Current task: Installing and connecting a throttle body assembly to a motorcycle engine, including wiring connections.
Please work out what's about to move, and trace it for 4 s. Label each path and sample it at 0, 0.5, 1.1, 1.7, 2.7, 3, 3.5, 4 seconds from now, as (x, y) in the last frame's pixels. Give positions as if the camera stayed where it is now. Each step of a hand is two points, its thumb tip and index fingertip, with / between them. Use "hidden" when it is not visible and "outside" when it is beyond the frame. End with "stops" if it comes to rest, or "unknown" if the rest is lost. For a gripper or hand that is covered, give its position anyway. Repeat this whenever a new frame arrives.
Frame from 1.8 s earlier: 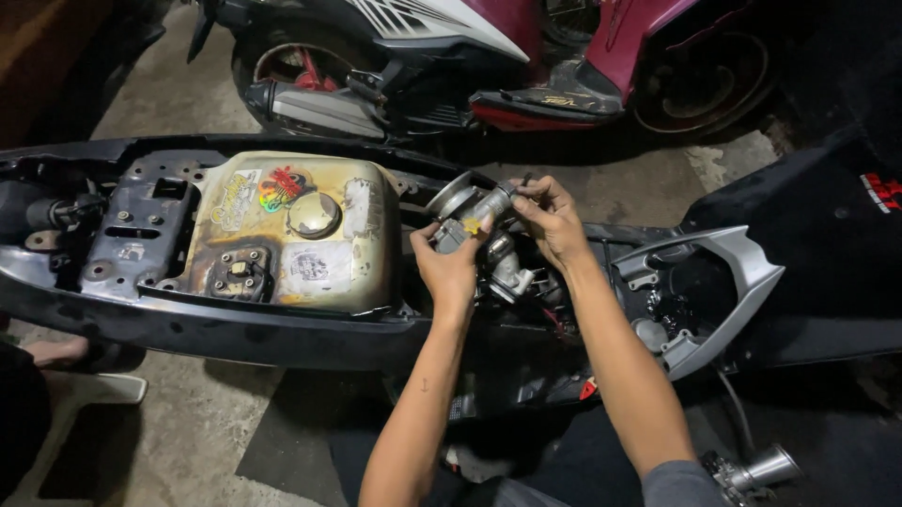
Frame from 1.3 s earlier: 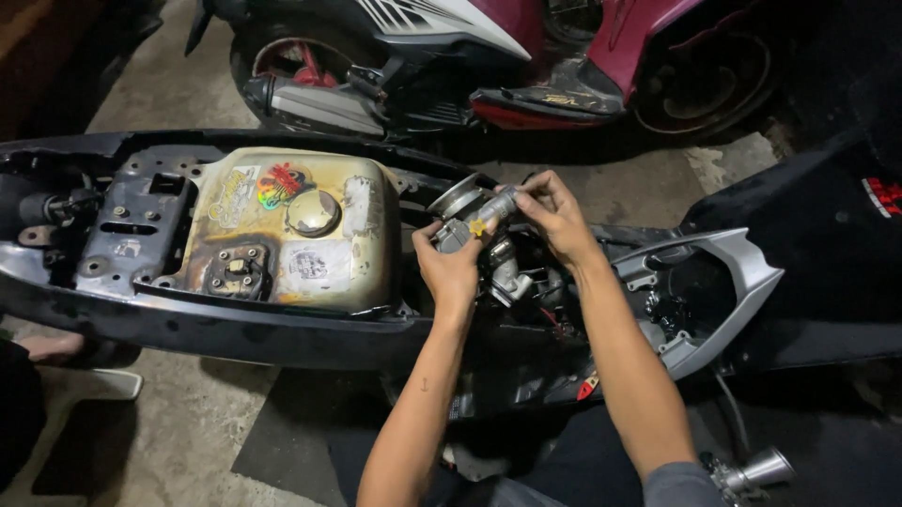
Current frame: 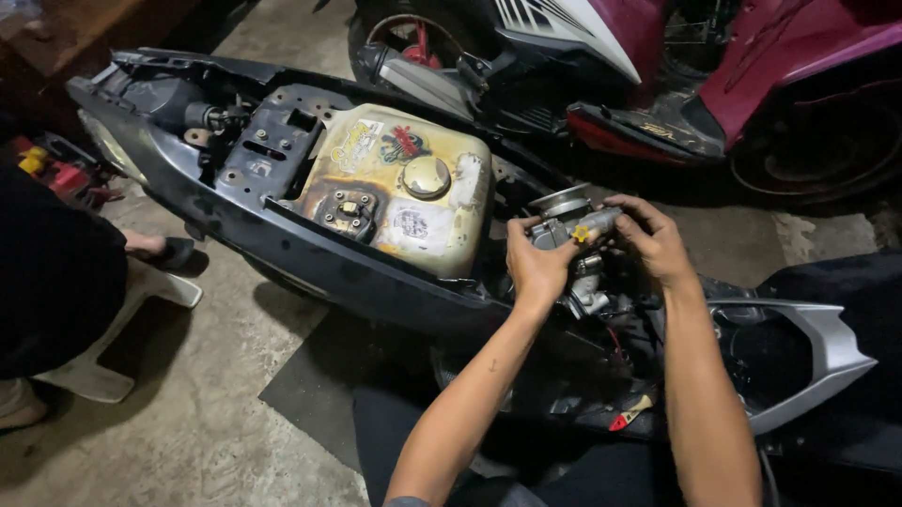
right hand: (613, 213)/(611, 198) (619, 214)/(614, 198) (615, 215)/(617, 199) (619, 209)/(617, 193) (618, 210)/(608, 202) (618, 232)/(619, 203) (623, 244)/(617, 210) (636, 242)/(626, 205)

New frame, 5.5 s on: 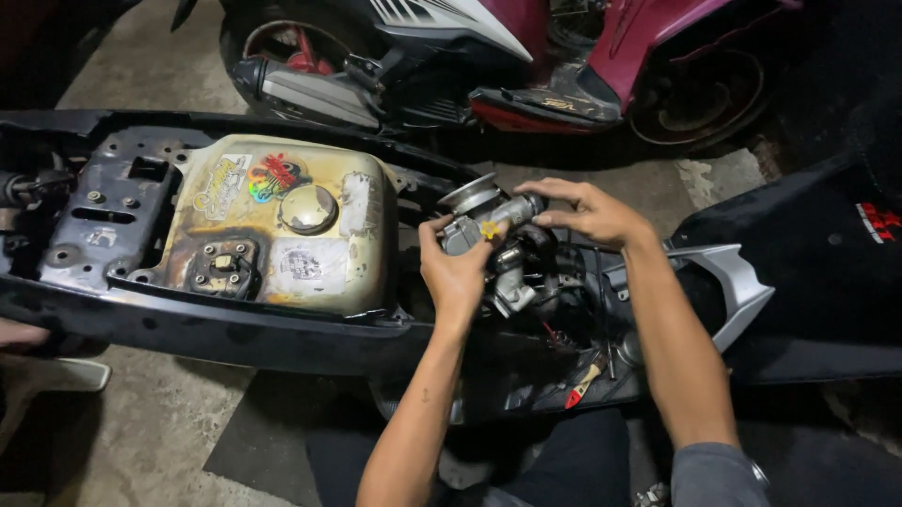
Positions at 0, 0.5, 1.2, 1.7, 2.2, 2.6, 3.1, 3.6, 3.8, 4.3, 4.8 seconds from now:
right hand: (535, 223)/(517, 190) (538, 225)/(520, 192) (530, 223)/(515, 196) (523, 194)/(518, 214) (539, 209)/(534, 217) (538, 238)/(525, 203) (536, 226)/(527, 207) (536, 209)/(530, 223) (531, 216)/(521, 199) (538, 243)/(526, 208) (538, 230)/(533, 212)

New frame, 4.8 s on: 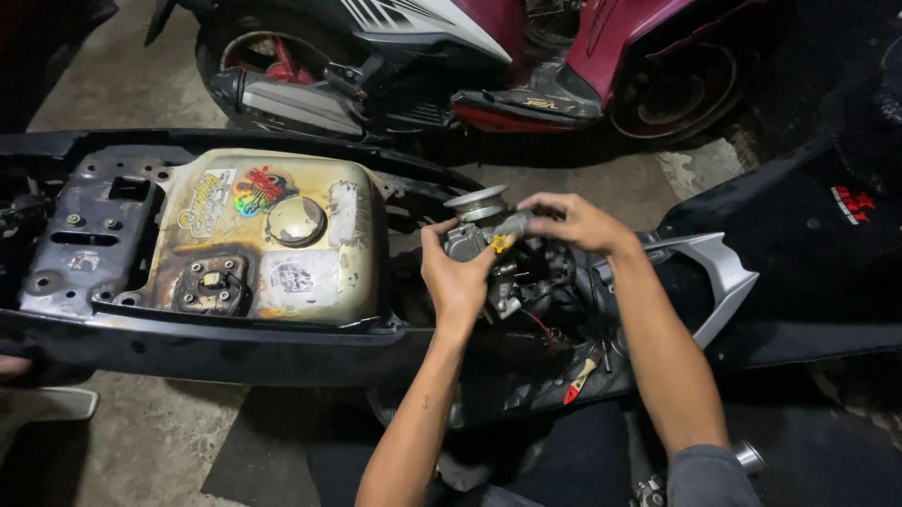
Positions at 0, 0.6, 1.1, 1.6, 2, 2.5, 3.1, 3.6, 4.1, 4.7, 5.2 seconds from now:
silver throttle body with funnel and yellow knob: (485, 225) (488, 227) (487, 229) (487, 225) (486, 225) (487, 228) (490, 225) (473, 220) (487, 225) (467, 239) (463, 259)
thin wires with pink connector: hidden hidden hidden hidden hidden hidden hidden hidden hidden (495, 287) (482, 269)
left hand: (494, 249)/(455, 220) (502, 249)/(460, 221) (500, 250)/(459, 221) (500, 249)/(458, 221) (496, 252)/(458, 221) (503, 252)/(459, 225) (498, 252)/(461, 225) (486, 243)/(440, 222) (502, 253)/(455, 220) (453, 288)/(451, 252) (461, 277)/(458, 261)
right hand: (526, 229)/(521, 212) (523, 207)/(529, 230) (519, 207)/(523, 230) (525, 221)/(517, 202) (526, 235)/(515, 209) (536, 207)/(515, 213) (536, 196)/(522, 201) (552, 214)/(544, 213) (510, 258)/(502, 235) (475, 261)/(486, 236) (482, 276)/(486, 237)

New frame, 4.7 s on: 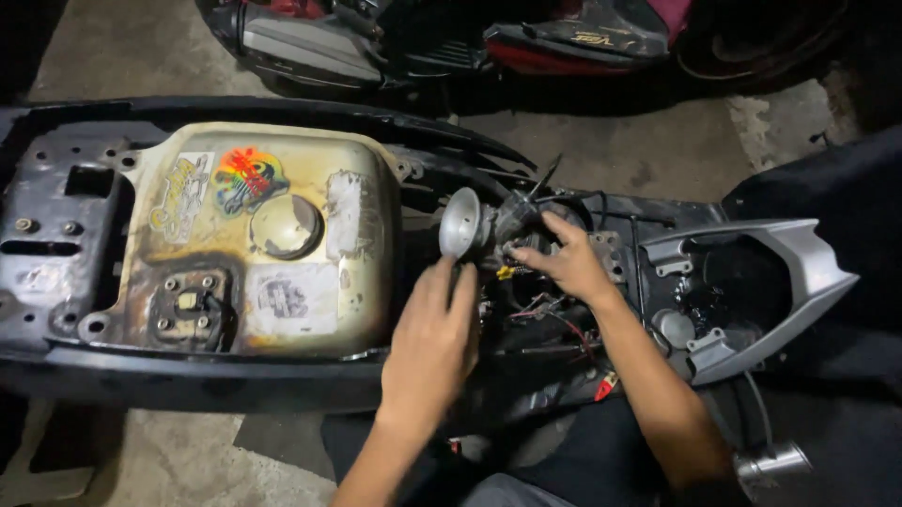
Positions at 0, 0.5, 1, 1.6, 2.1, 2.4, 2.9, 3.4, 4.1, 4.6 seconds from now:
silver throttle body with funnel and yellow knob: (493, 228) (488, 250) (520, 221) (588, 220) (550, 229) (551, 226) (545, 240) (525, 245) (526, 243) (532, 246)
thin wires with pink connector: (524, 310) (509, 293) (512, 302) (526, 310) (526, 310) (526, 310) (526, 310) (526, 310) (526, 310) hidden
left hand: (473, 305)/(471, 265) (482, 303)/(479, 282) (501, 328)/(500, 317) (498, 263)/(484, 255) (469, 234)/(472, 230) (461, 217)/(462, 229) (456, 230)/(460, 233) (449, 235)/(451, 233) (464, 239)/(462, 236) (466, 235)/(464, 239)
right hand: (502, 256)/(516, 224) (509, 270)/(516, 223) (553, 233)/(549, 208) (585, 220)/(572, 203) (581, 230)/(577, 213) (574, 239)/(574, 221) (564, 228)/(570, 212) (575, 235)/(557, 230) (578, 238)/(563, 235) (588, 240)/(570, 234)

